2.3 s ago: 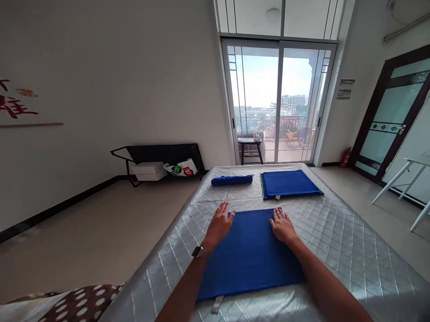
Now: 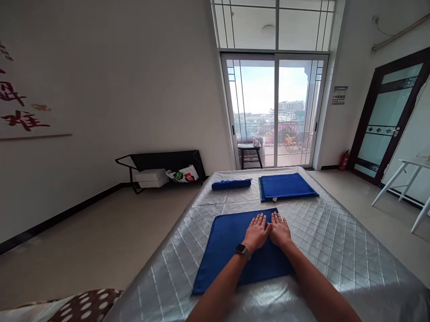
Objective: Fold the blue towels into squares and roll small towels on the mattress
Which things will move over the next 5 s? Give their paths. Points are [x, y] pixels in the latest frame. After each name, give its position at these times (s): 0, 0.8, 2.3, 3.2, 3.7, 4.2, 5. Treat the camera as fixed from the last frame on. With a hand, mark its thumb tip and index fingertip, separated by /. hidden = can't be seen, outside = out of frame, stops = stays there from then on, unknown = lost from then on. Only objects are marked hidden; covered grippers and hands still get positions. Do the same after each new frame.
right hand: [269, 223]/[272, 213] [271, 230]/[274, 218] [272, 250]/[276, 234] [272, 253]/[277, 236] [274, 249]/[278, 234] [269, 237]/[274, 224] [270, 237]/[275, 224]

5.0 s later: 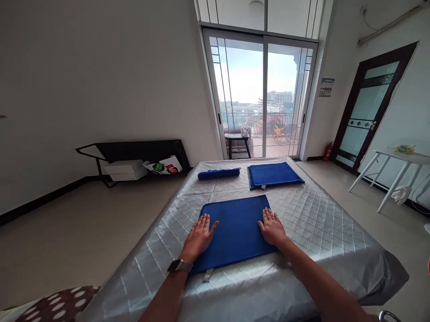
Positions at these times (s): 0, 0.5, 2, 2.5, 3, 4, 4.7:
left hand: [216, 223]/[209, 215] [218, 225]/[208, 216] [216, 208]/[208, 203] [219, 206]/[210, 202] [241, 205]/[235, 197] [216, 217]/[206, 211] [253, 220]/[250, 210]
right hand: [258, 221]/[263, 209] [255, 202]/[259, 195] [255, 203]/[259, 195] [256, 207]/[260, 199] [256, 208]/[260, 199] [258, 214]/[262, 204] [259, 220]/[262, 209]

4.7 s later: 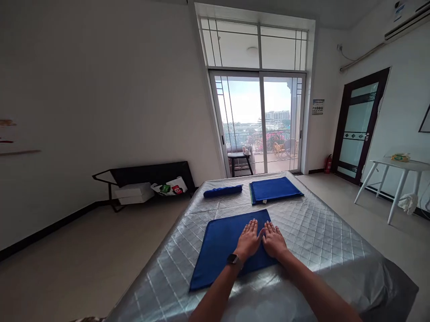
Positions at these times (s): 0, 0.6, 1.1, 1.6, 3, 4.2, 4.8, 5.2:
left hand: [256, 235]/[253, 225] [215, 251]/[216, 240] unknown
right hand: [262, 234]/[264, 223] [261, 232]/[265, 222] [263, 248]/[266, 234] [263, 247]/[267, 234] [260, 236]/[264, 225] [256, 218]/[260, 210] stops

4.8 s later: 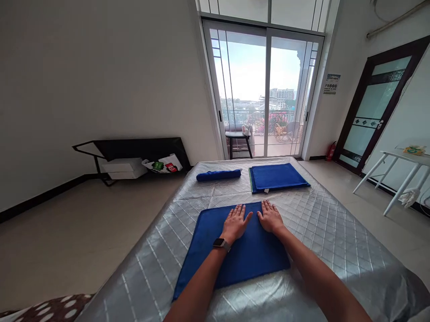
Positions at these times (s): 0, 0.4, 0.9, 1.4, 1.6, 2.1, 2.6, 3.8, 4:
left hand: [249, 214]/[244, 206] [216, 219]/[205, 213] [221, 215]/[207, 209] [259, 219]/[255, 211] [230, 223]/[225, 214] [209, 228]/[203, 219] [225, 220]/[220, 212] [219, 217]/[214, 210] [218, 217]/[213, 210]
right hand: [258, 211]/[262, 200] [258, 210]/[262, 200] [259, 219]/[265, 208] [260, 220]/[265, 208] [259, 219]/[265, 208] [258, 213]/[263, 202] [257, 210]/[262, 200] [259, 216]/[262, 205] [258, 222]/[263, 210]

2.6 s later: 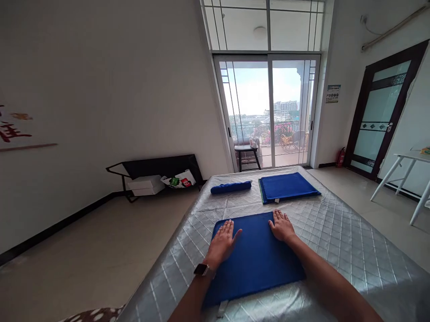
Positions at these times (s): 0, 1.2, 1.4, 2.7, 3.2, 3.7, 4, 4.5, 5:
left hand: [239, 231]/[233, 222] [233, 227]/[227, 221] [232, 227]/[227, 221] [230, 250]/[221, 239] [220, 255]/[214, 243] [275, 243]/[278, 243] [262, 259]/[260, 243] [229, 269]/[219, 252] [279, 235]/[272, 225]
right hand: [269, 219]/[273, 210] [271, 225]/[274, 215] [271, 231]/[275, 220] [275, 240]/[277, 226] [275, 250]/[278, 234] [276, 252]/[277, 235] [275, 251]/[278, 234] [272, 242]/[276, 228] [274, 236]/[275, 223]

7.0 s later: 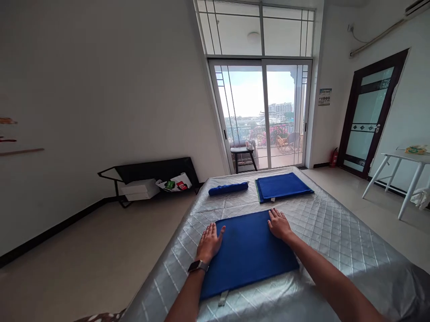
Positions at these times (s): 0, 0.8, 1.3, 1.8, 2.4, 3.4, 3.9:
blue square towel with white tag: [245, 249] [250, 248] [249, 250] [272, 294] [300, 226] [281, 183] [281, 184]
left hand: [222, 227]/[215, 222] [206, 292]/[213, 287] [202, 288]/[211, 285] [187, 284]/[204, 280] [248, 197]/[249, 195] [263, 201]/[266, 200] [263, 203]/[266, 200]
right hand: [269, 220]/[268, 212] [296, 263]/[294, 268] [297, 260]/[294, 264] [331, 238]/[321, 231] [326, 180]/[322, 182] [310, 193]/[305, 192] [307, 190]/[307, 188]

